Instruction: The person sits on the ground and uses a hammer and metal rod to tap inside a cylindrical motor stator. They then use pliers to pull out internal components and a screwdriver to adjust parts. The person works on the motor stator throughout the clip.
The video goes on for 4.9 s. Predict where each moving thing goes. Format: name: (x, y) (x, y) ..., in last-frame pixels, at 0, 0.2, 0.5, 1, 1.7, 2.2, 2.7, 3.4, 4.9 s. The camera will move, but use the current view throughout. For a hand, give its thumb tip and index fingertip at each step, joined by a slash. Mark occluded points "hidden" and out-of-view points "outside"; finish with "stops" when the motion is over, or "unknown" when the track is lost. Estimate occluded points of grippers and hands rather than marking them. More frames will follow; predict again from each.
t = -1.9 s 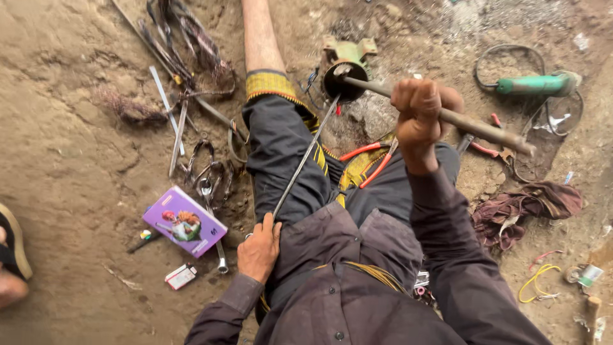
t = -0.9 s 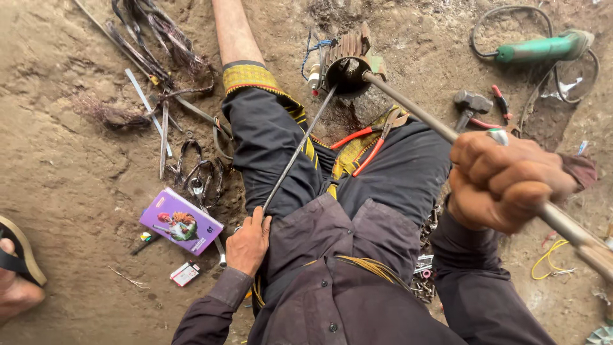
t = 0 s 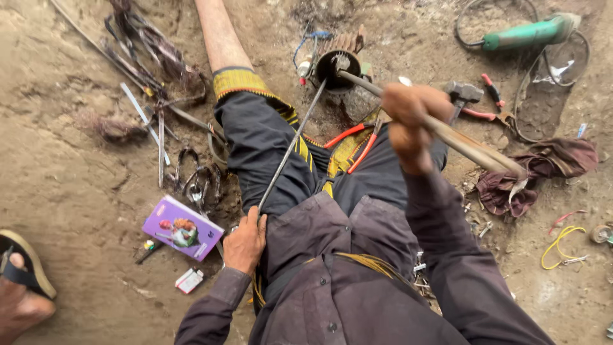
long green-handled screwdriver: (286, 155) (286, 154) (287, 152) (288, 153) (264, 145) (251, 131) (254, 134) (256, 132) (257, 131)
long rusty metal rod: (428, 122) (466, 147) (398, 101) (391, 42) (473, 86) (409, 98) (369, 89) (421, 37) (423, 70)
left hand: (266, 219)/(255, 209) (265, 217)/(255, 209) (265, 216)/(255, 210) (264, 219)/(255, 217) (231, 195)/(218, 196) (206, 176)/(193, 176) (210, 182)/(200, 180) (215, 180)/(203, 180) (215, 179)/(204, 178)
right hand: (417, 104)/(412, 124) (450, 127)/(438, 142) (389, 85)/(387, 105) (380, 22)/(385, 45) (564, 83)/(523, 106) (413, 83)/(405, 105) (358, 101)/(368, 91) (432, 6)/(413, 34) (435, 59)/(423, 68)

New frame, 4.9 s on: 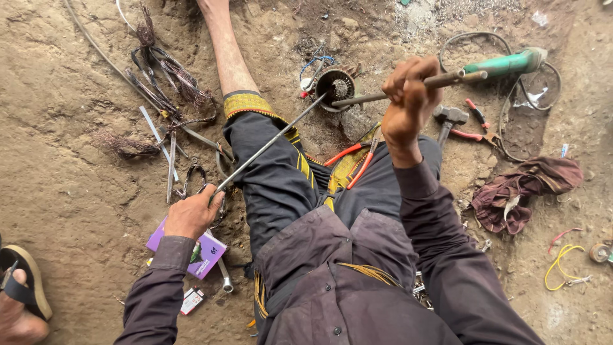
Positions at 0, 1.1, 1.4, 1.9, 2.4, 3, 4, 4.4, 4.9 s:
long green-handled screwdriver: (262, 150) (262, 150) (261, 150) (261, 148) (260, 147) (256, 140) (443, 140) (487, 159) (457, 158)
long rusty metal rod: (409, 89) (412, 87) (438, 95) (469, 94) (458, 83) (593, 167) (449, 203) stops
left hand: (222, 194)/(211, 195) (220, 194)/(210, 192) (222, 194)/(211, 193) (220, 192)/(210, 191) (219, 191)/(211, 189) (214, 181)/(198, 179) (360, 210)/(364, 204) (320, 106)/(344, 48) (326, 123)/(329, 66)
right hand: (417, 79)/(409, 89) (456, 93)/(416, 95) (486, 111)/(441, 107) (521, 119)/(462, 106) (504, 98)/(455, 93) outside/(587, 178) (401, 176)/(404, 163) (473, 196)/(477, 190) (354, 160)/(364, 159)

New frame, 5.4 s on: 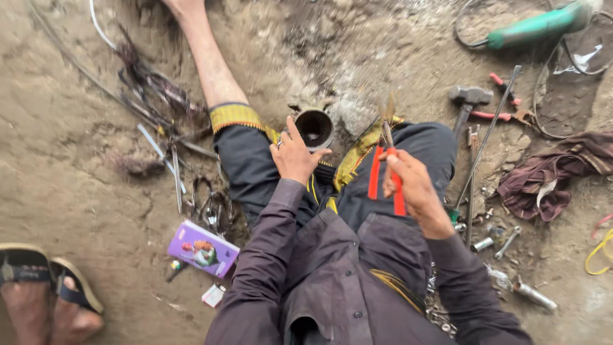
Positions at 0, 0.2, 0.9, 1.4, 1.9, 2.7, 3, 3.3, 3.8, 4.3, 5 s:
orange-handled pliers: (387, 153) (369, 173) (369, 158) (367, 178) (350, 161) (340, 161) (340, 157) (347, 160) (349, 163) (339, 167) (350, 173)
left hand: (328, 151)/(283, 118) (318, 161)/(293, 144) (320, 154)/(314, 134) (317, 157)/(316, 143) (310, 157)/(310, 139) (337, 176)/(354, 189) (343, 169)/(357, 166) (346, 171)/(360, 171) (347, 171)/(358, 172) (348, 164)/(352, 179) (366, 173)/(364, 186)
right hand: (389, 156)/(378, 157) (373, 163)/(364, 177) (367, 148)/(370, 167) (367, 169)/(362, 186) (348, 153)/(346, 170) (336, 163)/(338, 170) (346, 172)/(348, 176) (356, 169)/(356, 176) (357, 181)/(356, 193) (343, 186)/(340, 199) (361, 196)/(358, 205)

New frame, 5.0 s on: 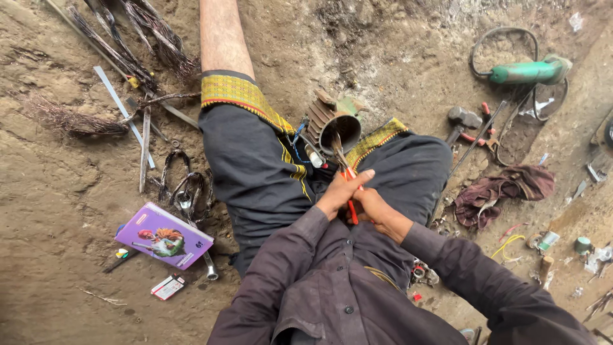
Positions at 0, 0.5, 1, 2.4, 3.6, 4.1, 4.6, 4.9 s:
orange-handled pliers: (347, 171) (340, 179) (335, 178) (325, 166) (329, 176) stops
left hand: (366, 174)/(359, 185) (357, 184)/(353, 182) (352, 180)/(345, 186) (328, 121)/(313, 87) (353, 181)/(349, 181) (347, 176)/(339, 186) (355, 175)/(343, 176) (349, 178)/(339, 174)
right hand: (350, 193)/(343, 202) (343, 197)/(335, 199) (337, 191)/(331, 190) (319, 179)/(313, 190) (323, 185)/(322, 183) (324, 189)/(325, 188) stops

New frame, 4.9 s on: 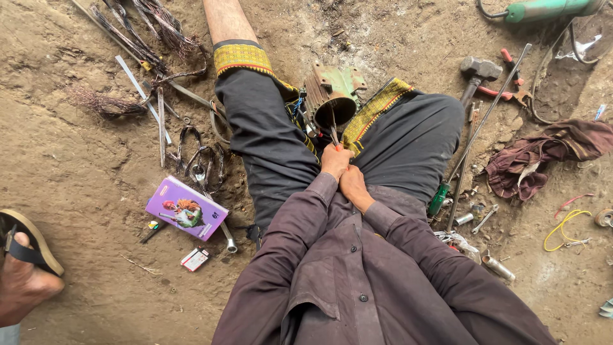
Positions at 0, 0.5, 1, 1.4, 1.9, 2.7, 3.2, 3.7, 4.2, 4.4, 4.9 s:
left hand: (356, 146)/(347, 144) (356, 140)/(344, 141) (359, 140)/(339, 141) (325, 101)/(316, 69) (323, 102)/(320, 73) (362, 145)/(356, 151) (368, 141)/(355, 152) (367, 141)/(361, 149) (357, 139)/(337, 136) (326, 109)/(320, 83) (317, 111)/(322, 85)
right hand: (339, 160)/(339, 167) (338, 158)/(338, 160) (338, 155)/(331, 166) (333, 161)/(326, 166) (331, 157)/(327, 168) (335, 154)/(337, 162) (337, 152)/(338, 157) (337, 149)/(338, 153) (333, 148)/(334, 154) (331, 152)/(330, 156) (331, 157)/(329, 156)

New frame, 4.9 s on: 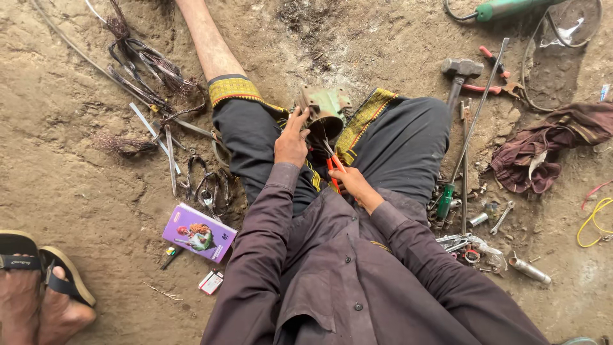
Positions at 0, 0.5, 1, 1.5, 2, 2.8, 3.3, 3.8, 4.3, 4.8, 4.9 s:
orange-handled pliers: (333, 162) (338, 159) (337, 158) (342, 154) (341, 159) (342, 158) (343, 148) (339, 146) (343, 145) (340, 152) (340, 153)
right hand: (330, 171)/(328, 170) (330, 163)/(337, 170) (328, 162)/(333, 167) (334, 160)/(343, 169) (333, 161)/(338, 168) (334, 168)/(336, 166) (346, 157)/(353, 158) (340, 162)/(352, 149) (347, 162)/(349, 164) (338, 163)/(343, 169) (337, 162)/(343, 174)

